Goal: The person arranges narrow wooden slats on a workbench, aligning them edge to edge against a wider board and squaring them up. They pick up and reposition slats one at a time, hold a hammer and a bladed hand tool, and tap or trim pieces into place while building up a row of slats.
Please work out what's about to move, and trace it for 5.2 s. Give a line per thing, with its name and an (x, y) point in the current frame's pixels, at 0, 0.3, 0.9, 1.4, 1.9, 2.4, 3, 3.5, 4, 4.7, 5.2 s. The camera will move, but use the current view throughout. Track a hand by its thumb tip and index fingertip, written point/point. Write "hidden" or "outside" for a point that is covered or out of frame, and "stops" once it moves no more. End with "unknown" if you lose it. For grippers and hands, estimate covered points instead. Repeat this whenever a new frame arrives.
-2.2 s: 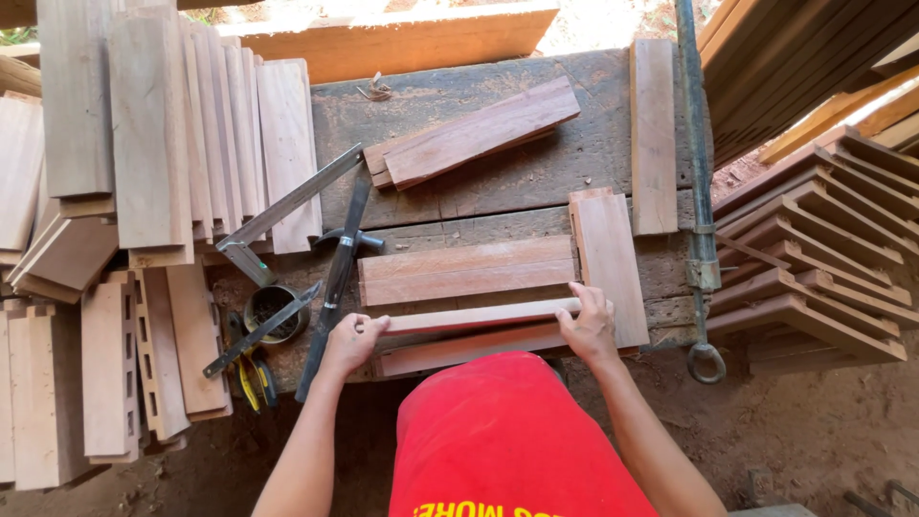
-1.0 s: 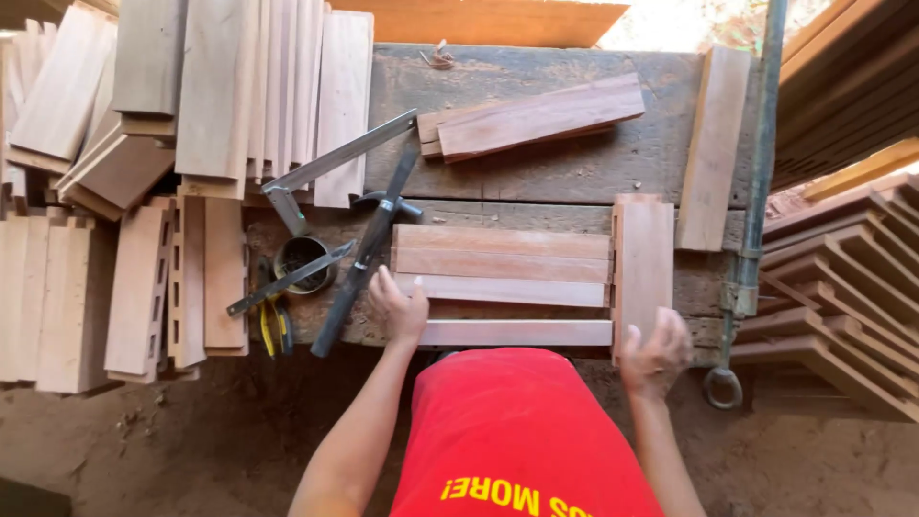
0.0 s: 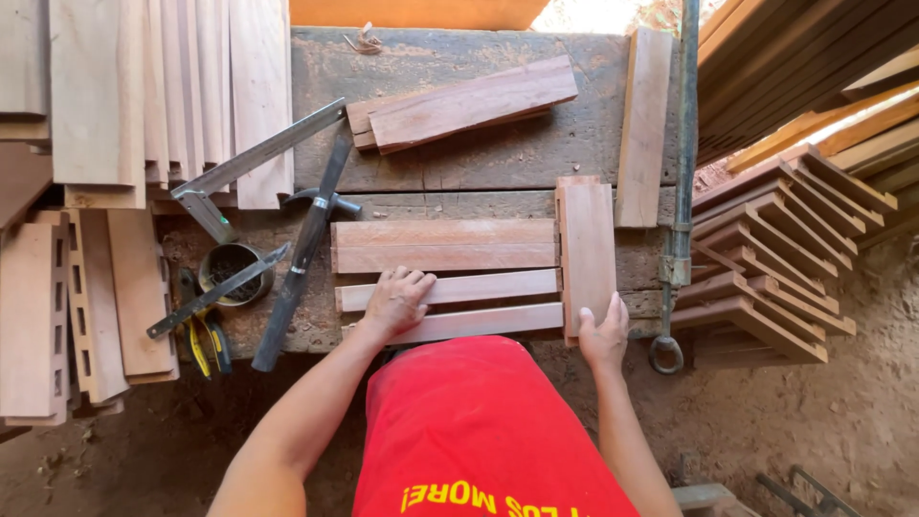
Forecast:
left hand: (426, 310)/(432, 278) (427, 309)/(432, 278) (432, 307)/(440, 275) (439, 305)/(442, 271) (457, 301)/(457, 275) (456, 294)/(457, 278) (458, 296)/(454, 271) (357, 260)/(322, 249) (362, 281)/(331, 266) (424, 268)/(425, 245) (423, 264)/(416, 227)
right hand: (585, 315)/(619, 294) (581, 316)/(615, 294) (581, 315)/(615, 291) (581, 314)/(616, 291) (579, 315)/(612, 283) (577, 324)/(600, 292) (582, 318)/(604, 287) (519, 280)/(534, 248) (527, 267)/(543, 239) (576, 318)/(597, 302) (593, 340)/(613, 330)

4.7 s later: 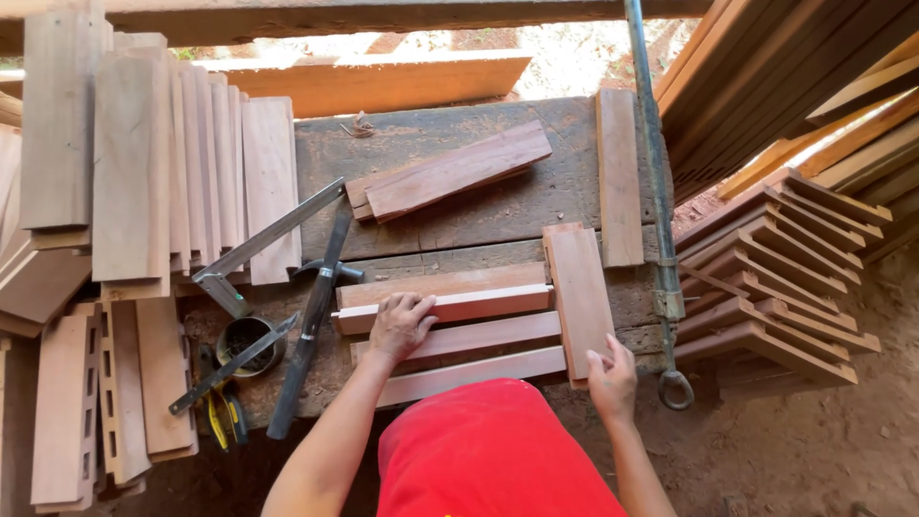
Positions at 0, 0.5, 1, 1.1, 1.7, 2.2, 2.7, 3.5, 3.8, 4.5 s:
left hand: (436, 318)/(434, 297) (434, 315)/(424, 280) (423, 313)/(428, 277) (425, 315)/(431, 281) (437, 324)/(439, 294) (439, 320)/(443, 291) (429, 295)/(421, 267) (430, 307)/(424, 276) (423, 285)/(416, 280) (436, 304)/(438, 272)
right hand: (589, 352)/(608, 334) (611, 373)/(629, 361) (616, 384)/(634, 373) (618, 386)/(636, 375) (614, 384)/(632, 373) (587, 375)/(609, 352) (592, 389)/(612, 363) (585, 381)/(610, 357) stops

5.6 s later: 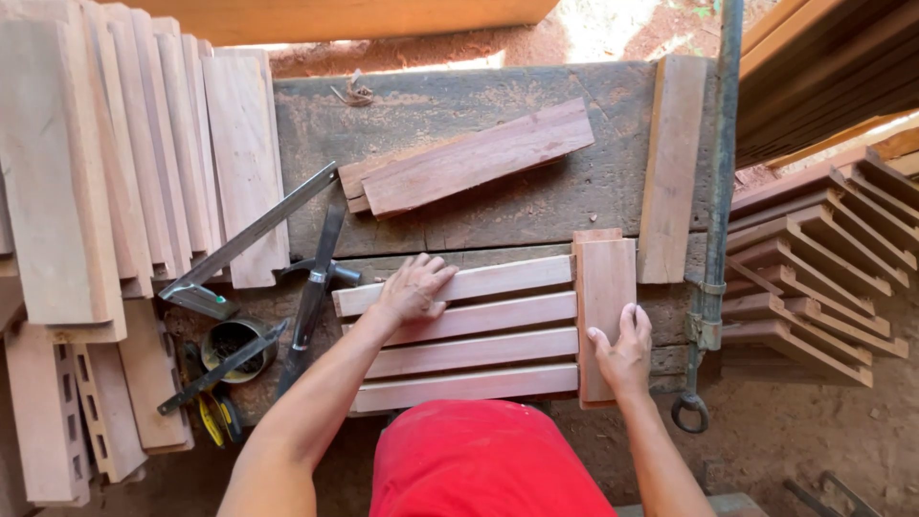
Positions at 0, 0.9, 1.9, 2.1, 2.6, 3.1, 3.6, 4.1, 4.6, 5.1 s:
narrow wooden slat: (454, 286) (445, 300) (434, 307) (426, 298) (425, 293) (405, 300) stops
wide mortised wooden board: (606, 317) (594, 328) (581, 327) stops
black-handled chisel: hidden hidden (610, 377) (639, 347) (639, 349) (566, 233) (530, 206) (527, 208) (506, 229) (504, 231)
left hand: (442, 308)/(453, 274) (331, 300)/(324, 284) (511, 384)/(508, 365) (468, 307)/(454, 269) (461, 297)/(460, 268) (482, 288)/(455, 264) (490, 283)/(460, 276) (495, 280)/(463, 270) stops
right hand: (590, 339)/(629, 309) (579, 346)/(616, 323) (587, 366)/(585, 366) (623, 370)/(650, 336) (670, 363)/(681, 335) (642, 210)/(601, 227) (561, 188)/(560, 166) (564, 184)/(560, 191) (534, 215)/(542, 217) (526, 217)/(537, 221)

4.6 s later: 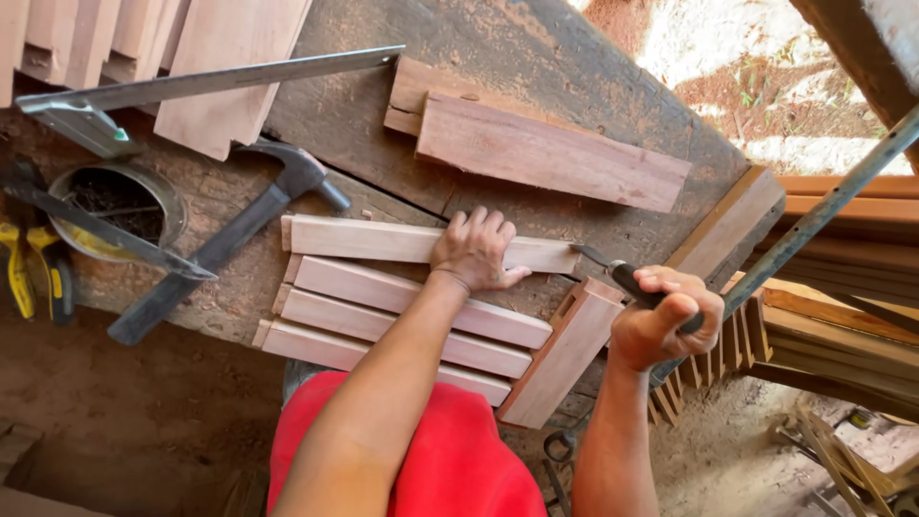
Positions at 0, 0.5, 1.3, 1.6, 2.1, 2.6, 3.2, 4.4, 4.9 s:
narrow wooden slat: (431, 246) (428, 243) (428, 238) (440, 238) (445, 252) (466, 249) (471, 244) (474, 271) (479, 272)
black-handled chisel: (632, 280) (629, 281) (626, 281) (718, 317) (647, 389) (617, 345) (623, 326) hidden hidden
left hand: (521, 269)/(500, 240) (520, 267)/(499, 238) (521, 266)/(500, 236) (524, 273)/(501, 236) (518, 270)/(494, 235) (525, 270)/(498, 235) (522, 272)/(496, 238) (519, 274)/(513, 237) (486, 266)/(515, 243)
right hand: (699, 308)/(674, 294) (687, 303)/(666, 294) (701, 293)/(672, 301) (855, 388)/(794, 365) (720, 464)/(705, 434) (619, 425)/(609, 381) (629, 396)/(619, 359) unknown

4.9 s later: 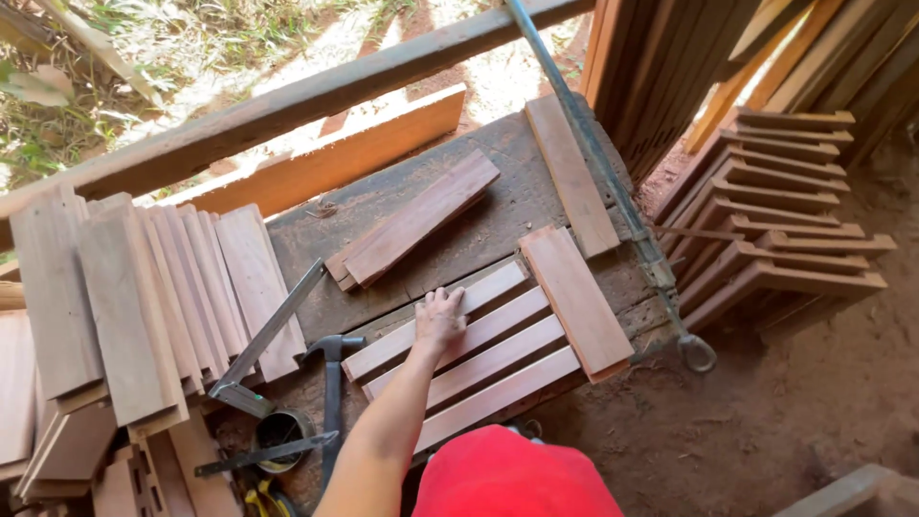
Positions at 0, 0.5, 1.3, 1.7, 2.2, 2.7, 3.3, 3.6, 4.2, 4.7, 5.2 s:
narrow wooden slat: (491, 399) (491, 399) (491, 399) (491, 399) (482, 396) (485, 403) (481, 409) (480, 412) (481, 406) (501, 402) (486, 420)
narrow wooden slat: (477, 368) (477, 368) (470, 372) (458, 376) (465, 372) stops
black-handled chisel: hidden outside (672, 499) (670, 497) (669, 493) (638, 457) (609, 444) (616, 433) (621, 469) (641, 482) (643, 479)
left hand: (466, 319)/(461, 291) (476, 351)/(462, 325) (474, 386)/(468, 356) (459, 389)/(454, 363) (479, 416)/(474, 386) (481, 415)/(478, 391) (493, 419)/(490, 383) (490, 418)/(489, 384) (488, 412)/(476, 378) (499, 480)/(491, 473) (495, 421)/(481, 392)

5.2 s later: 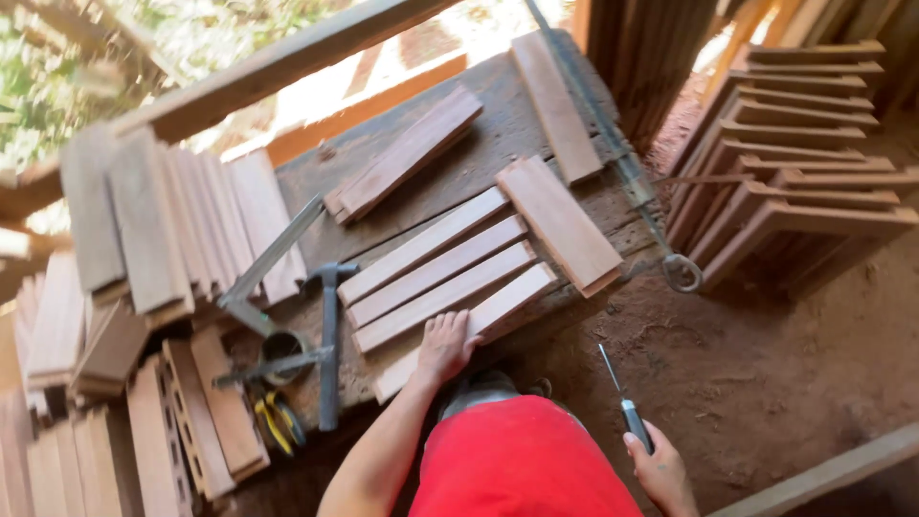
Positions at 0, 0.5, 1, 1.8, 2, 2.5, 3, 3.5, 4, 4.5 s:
narrow wooden slat: (465, 332) (480, 324) (467, 343) (477, 362) (468, 354) (447, 341) (452, 350) (463, 337) (466, 332) (466, 330)
black-handled chisel: (627, 405) (606, 409) (601, 406) (611, 411) (611, 410) (589, 386) (574, 373) stops
left hand: (476, 336)/(463, 309) (464, 355)/(455, 320) (444, 360)/(460, 362) (470, 402)/(478, 358) (463, 377)/(473, 348) (453, 351)/(458, 326) (479, 350)/(481, 331) (514, 334)/(513, 308) (511, 337)/(507, 323) (513, 340)/(506, 328)
right hand: (631, 442)/(633, 427) (602, 439)/(611, 429) (596, 435)/(605, 427) (608, 441)/(617, 434) (607, 440)/(614, 433) (593, 425)/(600, 398) (584, 406)/(586, 386) (583, 414)/(586, 396) (585, 405)/(585, 391) (592, 406)/(589, 391)

